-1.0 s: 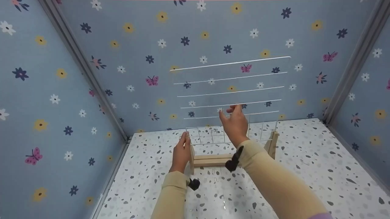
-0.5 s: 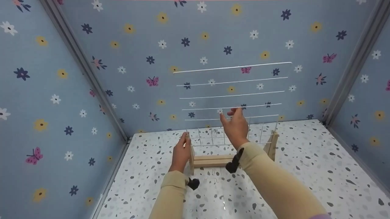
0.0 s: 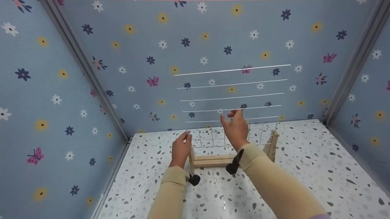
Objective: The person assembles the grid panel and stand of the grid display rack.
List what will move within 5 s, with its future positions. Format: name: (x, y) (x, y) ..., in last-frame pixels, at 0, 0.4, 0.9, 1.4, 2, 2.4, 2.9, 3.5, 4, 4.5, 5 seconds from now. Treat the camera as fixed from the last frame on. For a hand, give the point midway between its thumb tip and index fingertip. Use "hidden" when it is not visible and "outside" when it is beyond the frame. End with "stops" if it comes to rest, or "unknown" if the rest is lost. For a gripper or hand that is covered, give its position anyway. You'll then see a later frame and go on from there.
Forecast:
right hand: (221, 111) (221, 114) (222, 116) (221, 116) (230, 120) (260, 122) (268, 124) stops

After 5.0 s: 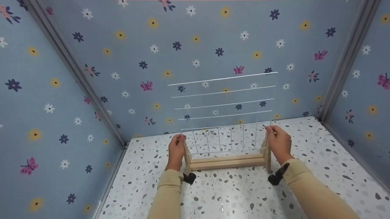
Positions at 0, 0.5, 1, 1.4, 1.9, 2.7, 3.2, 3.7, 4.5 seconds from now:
white wire grid panel: (225, 119) (225, 121) (225, 122) (225, 125) (226, 129) stops

